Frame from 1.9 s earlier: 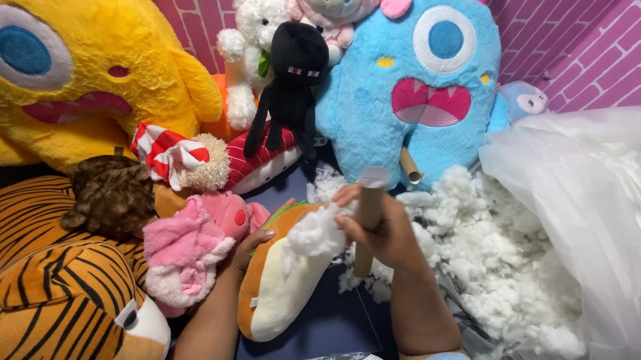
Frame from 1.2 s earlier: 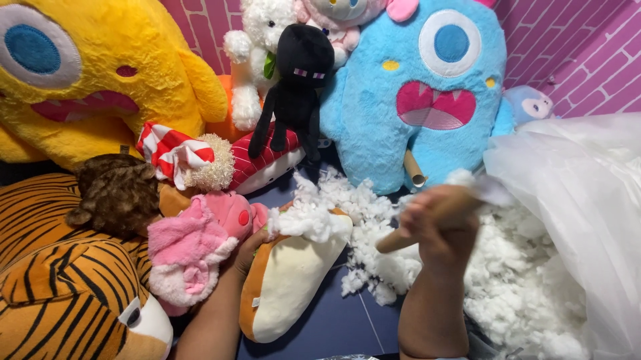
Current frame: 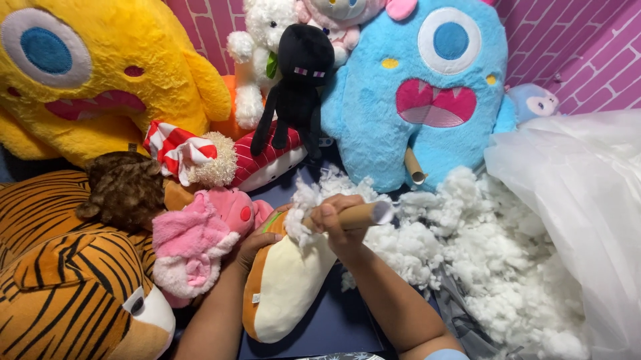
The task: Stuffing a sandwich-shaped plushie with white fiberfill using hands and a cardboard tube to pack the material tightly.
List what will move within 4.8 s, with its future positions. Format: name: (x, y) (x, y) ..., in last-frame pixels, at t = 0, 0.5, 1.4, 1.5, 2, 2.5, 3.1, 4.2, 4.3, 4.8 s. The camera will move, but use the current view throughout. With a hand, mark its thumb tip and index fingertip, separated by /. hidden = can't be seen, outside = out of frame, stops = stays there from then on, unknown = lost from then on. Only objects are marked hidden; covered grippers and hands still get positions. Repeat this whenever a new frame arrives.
long cardboard tube: (351, 217) (347, 209) (333, 218) (333, 220) (406, 244) (363, 214) (329, 215) (349, 210) (370, 208) (343, 207)
left hand: (282, 240)/(295, 203) (283, 240)/(299, 206) (284, 242)/(300, 209) (284, 244)/(300, 208) (282, 239)/(297, 209) (283, 241)/(300, 207) (285, 244)/(303, 211) (288, 245)/(301, 210) (286, 246)/(298, 214) (290, 247)/(305, 214)
right hand: (327, 205)/(337, 214) (335, 204)/(341, 211) (303, 213)/(313, 222) (305, 212)/(314, 222) (395, 225)/(396, 244) (346, 202)/(356, 212) (301, 213)/(311, 222) (329, 196)/(337, 206) (354, 195)/(362, 205) (319, 200)/(328, 210)

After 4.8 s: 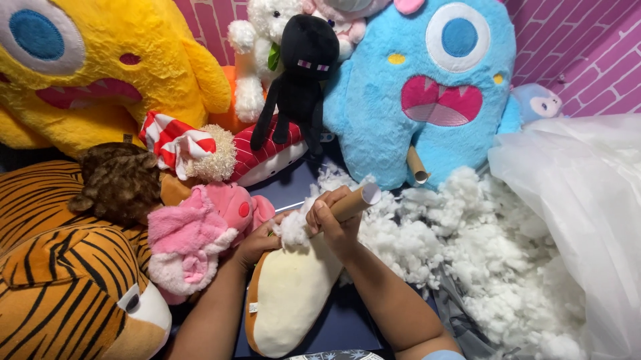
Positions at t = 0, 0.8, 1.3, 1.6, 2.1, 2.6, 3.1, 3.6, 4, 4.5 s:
long cardboard tube: (343, 209) (376, 208) (434, 222) (337, 204) (436, 205) (336, 208) (426, 201) (330, 207) (416, 237) (369, 211)
right hand: (318, 201)/(327, 211) (356, 191)/(363, 204) (444, 202)/(443, 213) (319, 199)/(328, 207) (451, 185)/(446, 201) (321, 199)/(328, 209) (429, 181)/(436, 190) (308, 201)/(316, 212) (427, 218)/(425, 229) (353, 199)/(362, 208)

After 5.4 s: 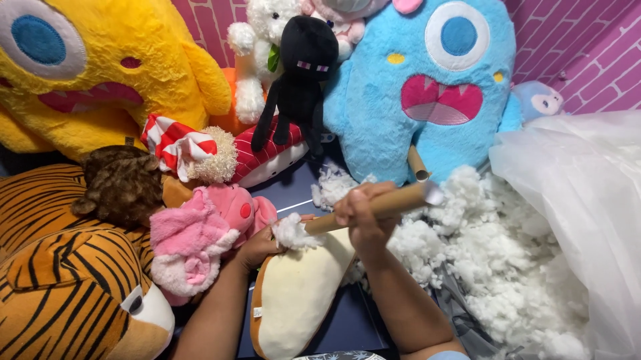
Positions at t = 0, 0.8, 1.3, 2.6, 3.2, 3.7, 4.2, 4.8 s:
long cardboard tube: (371, 209) (394, 228) (336, 211) (381, 255) (386, 227) (347, 210) (366, 205) (379, 250)
left hand: (296, 250)/(309, 218) (302, 249)/(310, 220) (292, 255)/(302, 229) (297, 252)/(306, 233) (295, 252)/(304, 231) (293, 252)/(307, 228) (296, 253)/(304, 231) (292, 253)/(301, 234)
right hand: (358, 195)/(365, 204) (378, 210)/(387, 222) (309, 206)/(319, 217) (389, 271)/(388, 256) (366, 209)/(374, 219) (326, 194)/(333, 206) (344, 187)/(351, 200) (369, 238)/(374, 249)

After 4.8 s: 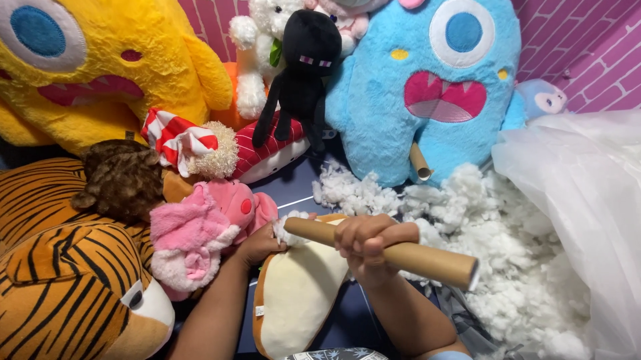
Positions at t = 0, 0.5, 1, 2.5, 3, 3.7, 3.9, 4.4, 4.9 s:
long cardboard tube: (379, 249) (340, 198) (398, 233) (391, 202) (318, 219) (338, 217) (334, 205) (357, 211) (378, 219)
left hand: (291, 251)/(300, 231) (293, 250)/(310, 227) (291, 254)/(304, 234) (293, 252)/(308, 221) (289, 252)/(300, 211) (298, 254)/(303, 198) (297, 251)/(300, 200) stops
right hand: (368, 237)/(374, 248) (321, 187)/(328, 198) (395, 211)/(397, 224) (378, 181)/(385, 191) (289, 214)/(307, 229) (311, 209)/(323, 218) (311, 199)/(319, 213) (335, 196)/(344, 205) (363, 202)/(371, 214)

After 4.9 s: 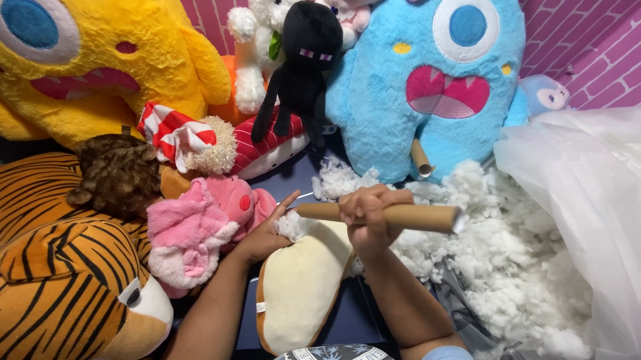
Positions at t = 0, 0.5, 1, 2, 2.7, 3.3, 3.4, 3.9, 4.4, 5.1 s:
long cardboard tube: (379, 215) (334, 226) (340, 204) (357, 211) (406, 193) (420, 214) (415, 204) (409, 213) (395, 207) (357, 198)
clump of white fiberfill: (291, 225) (292, 225) (302, 233) (306, 224) (315, 220) (312, 223) (315, 225) (314, 227) (306, 231) (307, 234)
left hand: (292, 248)/(296, 196) (294, 244)/(299, 197) (293, 248)/(302, 199) (306, 258)/(301, 216) (311, 265)/(301, 218) (308, 263)/(300, 219) (310, 264)/(302, 219) (308, 263)/(302, 217) (307, 264)/(303, 220) (308, 264)/(304, 227)
right hand: (364, 197)/(372, 210) (299, 217)/(316, 226) (311, 206)/(327, 217) (326, 206)/(340, 214) (402, 174)/(404, 183) (413, 188)/(415, 198) (402, 182)/(406, 192) (395, 190)/(402, 200) (377, 190)/(384, 201) (337, 185)/(345, 201)

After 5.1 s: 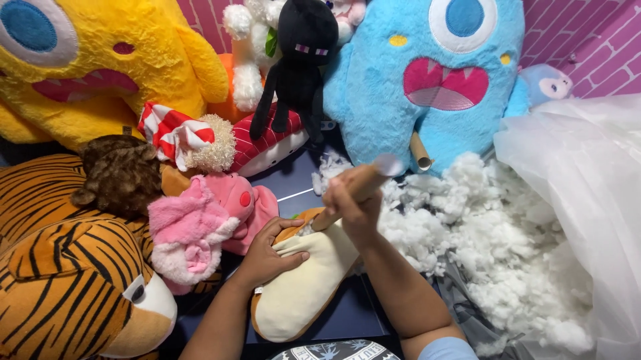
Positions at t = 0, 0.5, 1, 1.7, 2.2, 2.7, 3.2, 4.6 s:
sandwich-shaped plushie: (304, 274) (303, 275) (304, 275) (302, 276) (303, 275) (302, 250) (303, 252) (308, 256)
long cardboard tube: (356, 192) (329, 199) (334, 193) (340, 192) (338, 191) (515, 238) (437, 201) (381, 217)
left hand: (309, 259)/(304, 223) (305, 256)/(302, 232) (307, 256)/(302, 235) (304, 254)/(298, 236) (307, 253)/(300, 235) (289, 258)/(273, 239) (329, 293)/(333, 274) (282, 268)/(279, 241)
right hand: (336, 180)/(344, 195) (303, 196)/(314, 206) (317, 187)/(328, 200) (319, 183)/(330, 195) (319, 187)/(330, 195) (575, 235)/(556, 236) (440, 205)/(475, 168) (367, 184)/(379, 156)

